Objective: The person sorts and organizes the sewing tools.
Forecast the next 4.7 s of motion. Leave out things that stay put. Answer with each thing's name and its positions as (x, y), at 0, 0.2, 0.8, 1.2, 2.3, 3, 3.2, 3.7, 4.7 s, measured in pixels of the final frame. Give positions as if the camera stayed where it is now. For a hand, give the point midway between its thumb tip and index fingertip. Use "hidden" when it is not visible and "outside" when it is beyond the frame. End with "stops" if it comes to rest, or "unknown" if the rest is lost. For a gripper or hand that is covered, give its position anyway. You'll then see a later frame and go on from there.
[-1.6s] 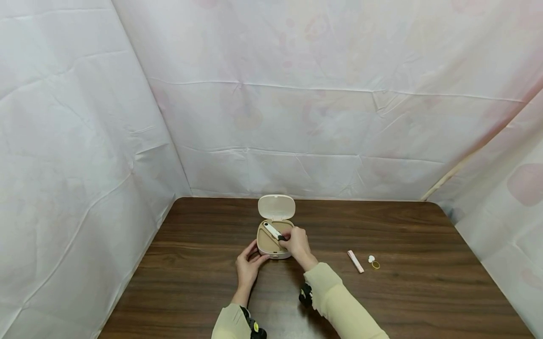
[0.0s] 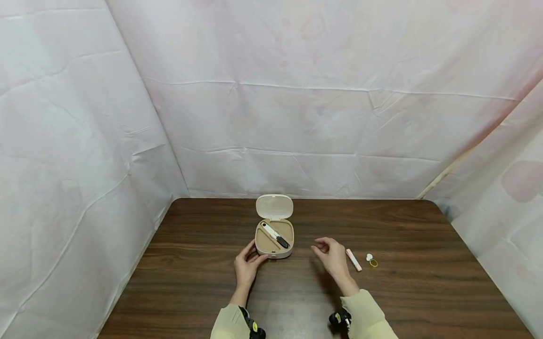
pale pink needle tube: (354, 260) (354, 260) (354, 260) (352, 258) (352, 258) (346, 256) (342, 253) (330, 245) (301, 232)
right hand: (313, 247) (322, 248) (344, 252) (352, 256) (353, 262) (347, 260) (344, 257) (332, 250) (301, 235)

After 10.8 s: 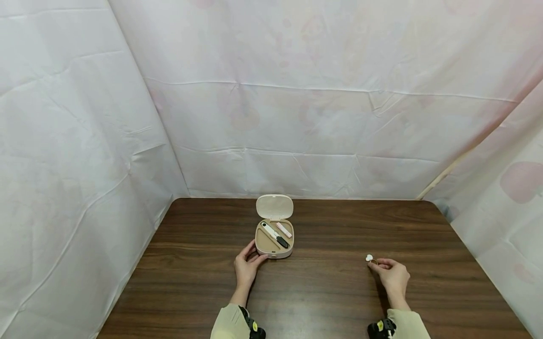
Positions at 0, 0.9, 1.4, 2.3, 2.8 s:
gold ring thimble: (373, 263) (368, 262) (353, 259) (321, 253) (303, 251)
right hand: (375, 266) (370, 265) (355, 262) (321, 257) (302, 254)

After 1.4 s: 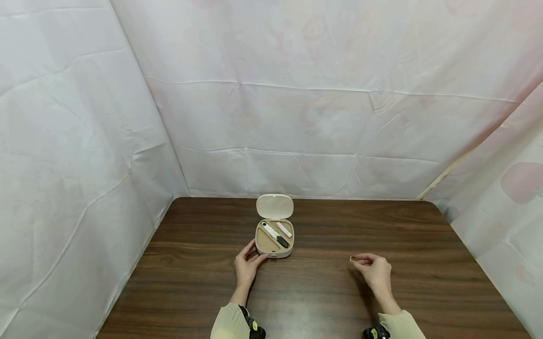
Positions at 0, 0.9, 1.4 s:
gold ring thimble: (353, 259) (321, 253) (303, 251)
right hand: (355, 262) (321, 257) (302, 253)

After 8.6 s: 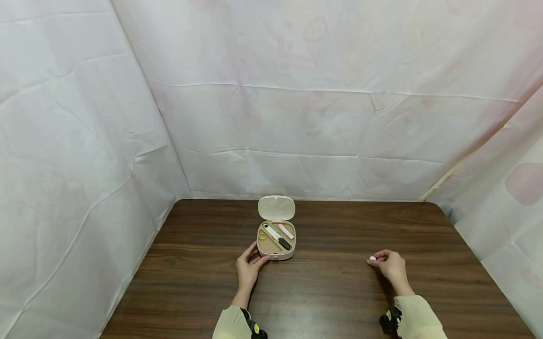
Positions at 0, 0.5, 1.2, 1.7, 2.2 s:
small white needle threader: (372, 258) (373, 258) (360, 257) (344, 254) (327, 251)
right hand: (374, 264) (373, 262) (365, 257) (349, 253) (331, 252)

